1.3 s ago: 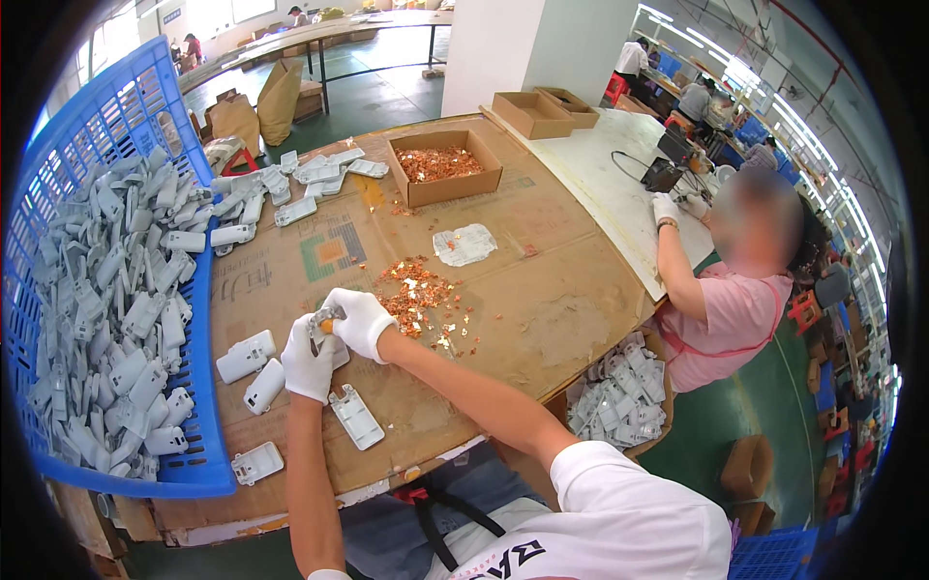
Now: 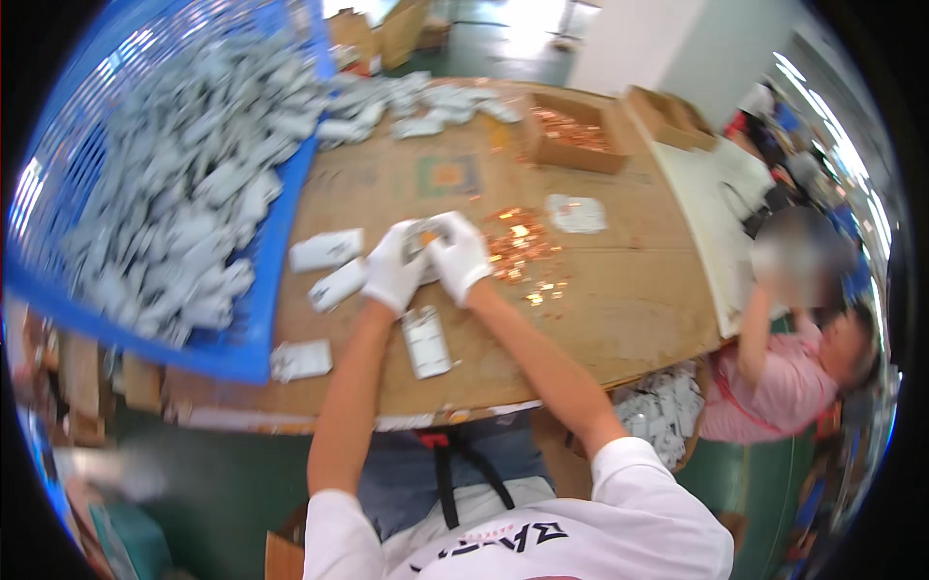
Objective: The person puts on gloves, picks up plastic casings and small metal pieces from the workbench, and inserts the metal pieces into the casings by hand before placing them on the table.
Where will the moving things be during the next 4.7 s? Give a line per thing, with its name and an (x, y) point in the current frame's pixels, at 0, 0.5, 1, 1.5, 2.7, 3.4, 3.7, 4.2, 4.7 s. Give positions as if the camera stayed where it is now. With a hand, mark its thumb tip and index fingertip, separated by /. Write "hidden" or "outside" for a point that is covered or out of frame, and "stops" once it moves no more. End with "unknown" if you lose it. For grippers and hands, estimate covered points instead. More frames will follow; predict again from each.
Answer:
light grey plastic casing: (421, 238) (415, 241) (419, 238) (401, 235) (397, 237) (400, 234) (402, 232) (414, 232) (418, 231)
left hand: (424, 250)/(415, 225) (428, 251)/(415, 229) (424, 252)/(411, 227) (418, 242)/(400, 219) (420, 241)/(404, 221) (412, 242)/(400, 223) (408, 239)/(398, 223) (401, 241)/(393, 224) (398, 242)/(392, 224)
right hand: (428, 241)/(427, 230) (429, 239)/(430, 231) (426, 242)/(427, 226) (428, 250)/(416, 232) (428, 254)/(411, 231) (418, 255)/(409, 238) (413, 253)/(406, 238) (405, 256)/(399, 236) (398, 254)/(395, 235)

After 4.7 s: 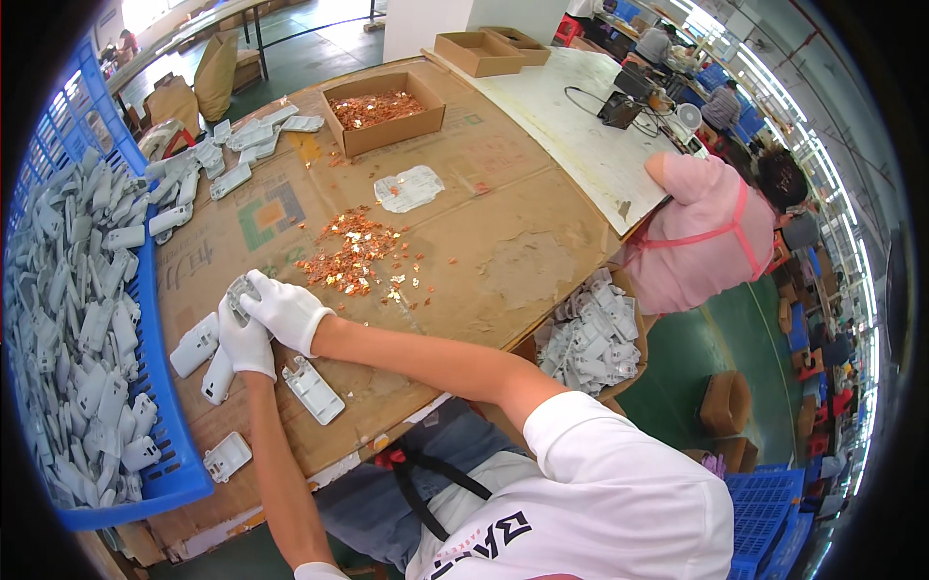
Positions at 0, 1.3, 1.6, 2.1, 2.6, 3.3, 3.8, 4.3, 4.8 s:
light grey plastic casing: (241, 297) (237, 301) (239, 303) (241, 300) (455, 174) (540, 165) stops
light grey plastic casing: (195, 347) (195, 347) (195, 347) (195, 347) (195, 347) (184, 368) (186, 331) (240, 282) (264, 304)
left hand: (253, 301)/(241, 286) (250, 302)/(240, 289) (252, 304)/(240, 291) (261, 297)/(240, 273) (280, 299)/(275, 278) (282, 293)/(282, 280) (257, 303)/(257, 284) (246, 287)/(256, 268) (266, 308)/(269, 294)
right hand: (257, 313)/(246, 297) (256, 317)/(247, 303) (256, 317)/(247, 304) (260, 295)/(250, 278) (461, 175)/(462, 161) (201, 359)/(186, 335) (188, 362)/(171, 361) (271, 311)/(251, 315) (239, 148)/(245, 134)

